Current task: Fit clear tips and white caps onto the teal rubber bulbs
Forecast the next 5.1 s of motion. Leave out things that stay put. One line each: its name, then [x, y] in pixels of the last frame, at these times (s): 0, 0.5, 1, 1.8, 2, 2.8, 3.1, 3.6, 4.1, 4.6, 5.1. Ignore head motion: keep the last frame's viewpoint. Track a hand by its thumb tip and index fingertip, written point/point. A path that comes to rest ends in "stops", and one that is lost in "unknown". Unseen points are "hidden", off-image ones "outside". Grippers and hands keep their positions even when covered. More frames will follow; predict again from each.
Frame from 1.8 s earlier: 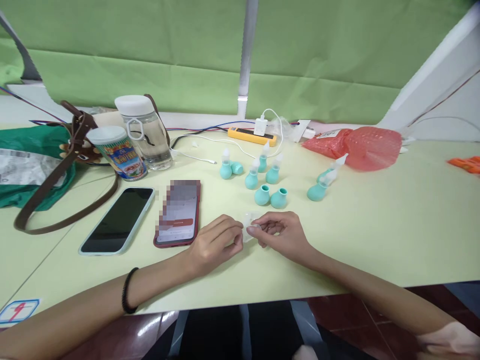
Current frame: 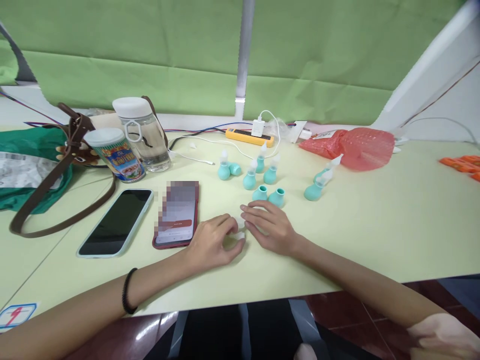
teal rubber bulb: [313, 192] [313, 192] [313, 204] [266, 261] [260, 257] [238, 225] [241, 229] [247, 255] [252, 266] [241, 237] [243, 228]
clear plastic tip: [237, 217] hidden hidden [226, 213] stops
clear plastic tip: [321, 181] hidden hidden [281, 235] [276, 235] [258, 206] [260, 209] [270, 248] [273, 257] [280, 256] [268, 233]
left hand: [239, 238]/[235, 236] [239, 231]/[235, 236] [238, 233]/[239, 231] [265, 282]/[257, 252] [254, 273]/[255, 258] [236, 239]/[233, 235] [239, 243]/[239, 233] [258, 263]/[252, 249] [255, 269]/[256, 260] [239, 241]/[242, 226] [242, 237]/[244, 215]
right hand: [251, 222]/[242, 218] [307, 169]/[324, 152] [309, 168]/[312, 173] [281, 199]/[293, 225] [268, 199]/[288, 221] [257, 209]/[265, 222] [266, 209]/[260, 213] [258, 241]/[271, 253] [257, 229]/[271, 255] [262, 250]/[281, 256] [256, 222]/[272, 235]

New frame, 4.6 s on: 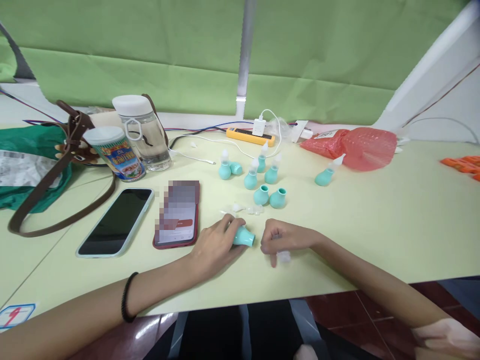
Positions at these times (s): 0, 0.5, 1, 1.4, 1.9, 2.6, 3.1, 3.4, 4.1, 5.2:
teal rubber bulb: [242, 237] [245, 229] [234, 197] [219, 192] stops
clear plastic tip: [283, 257] [270, 234] [272, 233] [269, 238] [257, 230] [253, 232] [257, 239] stops
left hand: [240, 241]/[243, 226] [243, 237]/[245, 214] [237, 207]/[229, 192] [220, 194]/[218, 187] [242, 217]/[239, 203] [244, 238]/[252, 235] [247, 242]/[252, 241] [249, 246]/[252, 245] [245, 244]/[248, 247] [245, 244]/[250, 245]
right hand: [264, 251]/[283, 257] [258, 222]/[274, 235] [256, 224]/[270, 231] [252, 226]/[268, 235] [252, 222]/[257, 224] [254, 231]/[248, 232] [259, 237]/[254, 239] [261, 239]/[257, 243] [257, 241]/[254, 242] [257, 239]/[255, 243]

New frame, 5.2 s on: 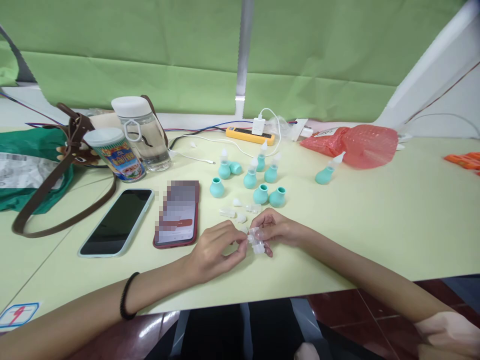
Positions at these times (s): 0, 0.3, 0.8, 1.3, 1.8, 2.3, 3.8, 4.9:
teal rubber bulb: [323, 176] [323, 176] [323, 176] [323, 176] [323, 176] [320, 176] [262, 231] [266, 250]
clear plastic tip: [256, 241] [266, 245] [284, 196] [256, 219] [255, 219] [255, 219] hidden hidden
clear plastic tip: [332, 165] [332, 165] [332, 165] [332, 165] [331, 164] [331, 164] [255, 212] [249, 227]
white pointed cap: [339, 158] [339, 158] [339, 158] [339, 158] [337, 158] [335, 158] [235, 212] hidden
left hand: [244, 244]/[249, 244] [238, 231]/[239, 233] [234, 229]/[233, 235] [235, 227]/[238, 224] [235, 231]/[241, 222] [237, 233]/[241, 225] [233, 219]/[236, 210] [244, 235]/[248, 230]
right hand: [255, 238]/[254, 242] [263, 244]/[259, 243] [279, 202]/[280, 196] [258, 223]/[253, 216] [299, 171]/[317, 142] [325, 161]/[334, 148] [255, 219]/[251, 209] [247, 223]/[241, 223]

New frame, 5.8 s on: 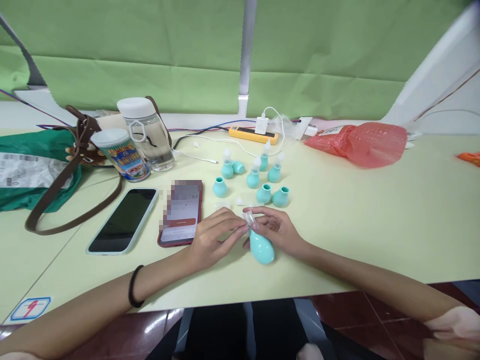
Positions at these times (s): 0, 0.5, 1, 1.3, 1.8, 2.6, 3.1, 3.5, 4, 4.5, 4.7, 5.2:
teal rubber bulb: [262, 248] [261, 250] [259, 251] [260, 250] [264, 239] [268, 245] [267, 255] [273, 258] [272, 229] [298, 201] [302, 177] [289, 186]
clear plastic tip: [250, 220] [251, 222] [249, 222] [250, 222] [255, 213] [245, 241] [246, 262] [252, 271] [250, 231] [246, 224] hidden hidden
left hand: [244, 231]/[250, 228] [242, 230]/[246, 227] [244, 232]/[241, 231] [248, 242]/[245, 236] [242, 245]/[239, 250] [254, 248]/[242, 239] [255, 267]/[243, 268] [257, 276]/[242, 276] [249, 241]/[244, 234] [239, 228]/[244, 218] [240, 230]/[245, 219] [243, 235]/[247, 222]
right hand: [253, 227]/[244, 215] [251, 232]/[248, 215] [250, 232]/[246, 215] [250, 229]/[247, 215] [260, 217]/[257, 206] [251, 252]/[253, 239] [254, 278]/[261, 269] [270, 291]/[256, 269] [261, 228]/[261, 221] [298, 189]/[304, 197] [302, 169]/[306, 175] [282, 176]/[281, 160]

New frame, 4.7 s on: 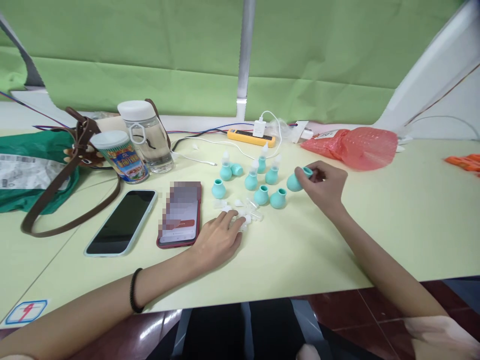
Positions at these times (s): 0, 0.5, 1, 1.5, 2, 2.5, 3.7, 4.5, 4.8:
teal rubber bulb: [298, 180] [285, 189] stops
teal rubber bulb: [251, 182] [251, 182] [249, 182] [233, 239] [240, 252] [242, 251] [250, 264] [232, 231] [235, 236]
clear plastic tip: [253, 171] [253, 171] [253, 170] [248, 224] [260, 247] [259, 242] [263, 240] [267, 228] [267, 227]
white pointed cap: [255, 164] [255, 164] [256, 161] [261, 215] [270, 224] [245, 211] hidden hidden hidden
left hand: [238, 232]/[243, 221] [241, 236]/[245, 224] [241, 235]/[245, 224] [247, 251]/[242, 223] [251, 255]/[253, 242] [251, 253]/[249, 243] [256, 270]/[256, 263] [245, 235]/[233, 226] [252, 244]/[238, 227]
right hand: [298, 172]/[302, 177] [280, 178]/[278, 162] [250, 166]/[256, 166] [257, 223]/[256, 214] [261, 205]/[267, 230] [246, 209]/[243, 209] [254, 235]/[270, 248] [247, 239]/[251, 230] [247, 237]/[249, 233]

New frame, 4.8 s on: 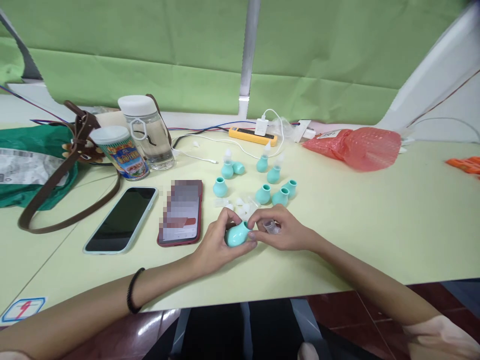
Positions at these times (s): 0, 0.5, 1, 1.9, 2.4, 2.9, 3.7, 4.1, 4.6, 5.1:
teal rubber bulb: [238, 235] [290, 214] [285, 213] [290, 208] stops
teal bulb with tip and cap: [274, 174] [274, 174] [274, 174] [274, 174] [274, 174] [274, 174] [274, 174] [274, 174] [274, 174] [295, 149]
clear plastic tip: [271, 227] [300, 202] [304, 195] [248, 223] [252, 224] [253, 227] [244, 223] [243, 223] [243, 223] hidden
left hand: [255, 244]/[240, 226] [240, 225]/[245, 218] [244, 234]/[248, 228] [245, 231]/[247, 218] [245, 231]/[252, 228] [242, 230]/[247, 230] [235, 218]/[237, 222] [232, 217]/[238, 213] [238, 226]/[240, 227] [245, 235]/[244, 229]
right hand: [250, 237]/[252, 232] [293, 212]/[295, 215] [280, 201]/[296, 206] [250, 231]/[248, 220] [249, 236]/[252, 225] [251, 233]/[252, 229] [249, 219]/[243, 211] [251, 217]/[243, 208] [285, 169]/[292, 154] [307, 144]/[305, 138]

